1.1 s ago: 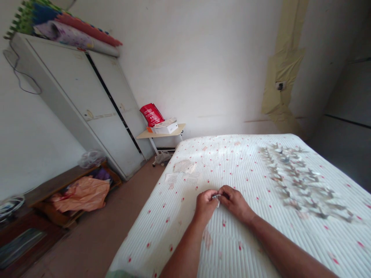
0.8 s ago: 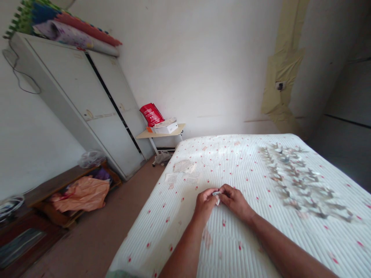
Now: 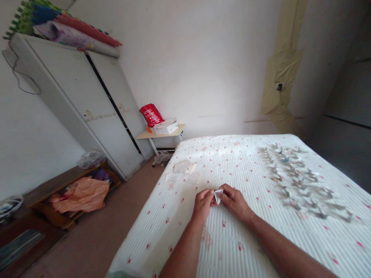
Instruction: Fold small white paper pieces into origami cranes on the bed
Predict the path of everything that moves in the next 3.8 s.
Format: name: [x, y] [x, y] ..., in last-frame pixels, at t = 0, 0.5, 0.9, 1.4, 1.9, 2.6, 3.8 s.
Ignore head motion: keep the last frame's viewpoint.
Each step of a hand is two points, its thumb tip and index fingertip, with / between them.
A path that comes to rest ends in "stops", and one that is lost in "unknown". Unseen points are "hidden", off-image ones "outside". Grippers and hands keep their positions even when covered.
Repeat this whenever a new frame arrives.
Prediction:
left hand: [215, 190]/[217, 197] [217, 191]/[219, 196] [217, 194]/[220, 196] [218, 195]/[219, 196] [217, 196]/[221, 196] [218, 196]/[221, 197] [215, 196]/[214, 186]

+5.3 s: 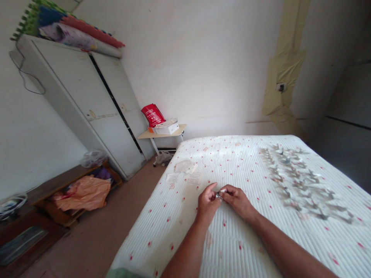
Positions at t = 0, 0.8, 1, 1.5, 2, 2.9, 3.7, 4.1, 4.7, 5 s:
small white folded paper: [219, 195] [218, 193] [219, 194] [220, 195] [223, 197] [224, 199] [224, 200] [227, 203] stops
left hand: [223, 198]/[217, 184] [221, 197]/[219, 189] [222, 198]/[220, 189] [222, 198]/[219, 184] [225, 200]/[223, 191] [222, 199]/[224, 203] [218, 202]/[222, 206] [222, 210]/[223, 212] [221, 211]/[224, 210] [222, 211]/[226, 208]
right hand: [220, 193]/[221, 197] [220, 195]/[220, 197] [220, 195]/[220, 196] [220, 191]/[222, 196] [223, 193]/[224, 190] [222, 193]/[223, 191] [230, 201]/[227, 205] [236, 210]/[229, 210] [245, 204]/[236, 203] [237, 208]/[234, 210]

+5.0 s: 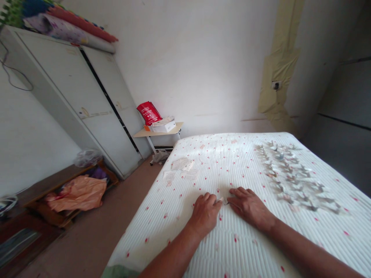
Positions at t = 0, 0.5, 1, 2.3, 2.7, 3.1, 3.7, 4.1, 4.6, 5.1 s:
left hand: [218, 207]/[222, 204] [218, 207]/[222, 206] [218, 207]/[221, 206] [218, 207]/[222, 205] [216, 207]/[221, 206] [207, 206]/[212, 205] [218, 202]/[216, 200] [213, 199]/[214, 198] [219, 199]/[216, 197] [218, 203]/[227, 197]
right hand: [232, 203]/[230, 205] [240, 199]/[234, 198] [234, 204]/[238, 209] [237, 195]/[234, 199] [229, 200]/[228, 208] [230, 200]/[229, 208] [230, 201]/[228, 208] [231, 201]/[229, 209] [234, 202]/[232, 209] [240, 199]/[236, 203]

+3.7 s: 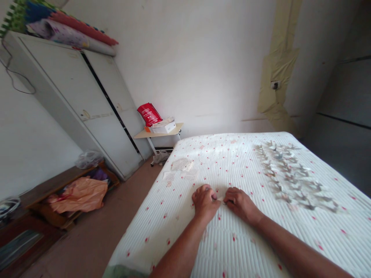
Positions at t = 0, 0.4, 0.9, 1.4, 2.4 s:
left hand: [218, 201]/[215, 200] [212, 199]/[214, 197] [218, 199]/[215, 196] [218, 202]/[226, 197] [221, 196]/[220, 196]
right hand: [230, 200]/[228, 207] [230, 201]/[229, 208] [233, 201]/[231, 209] [239, 198]/[235, 203] [224, 192]/[224, 193]

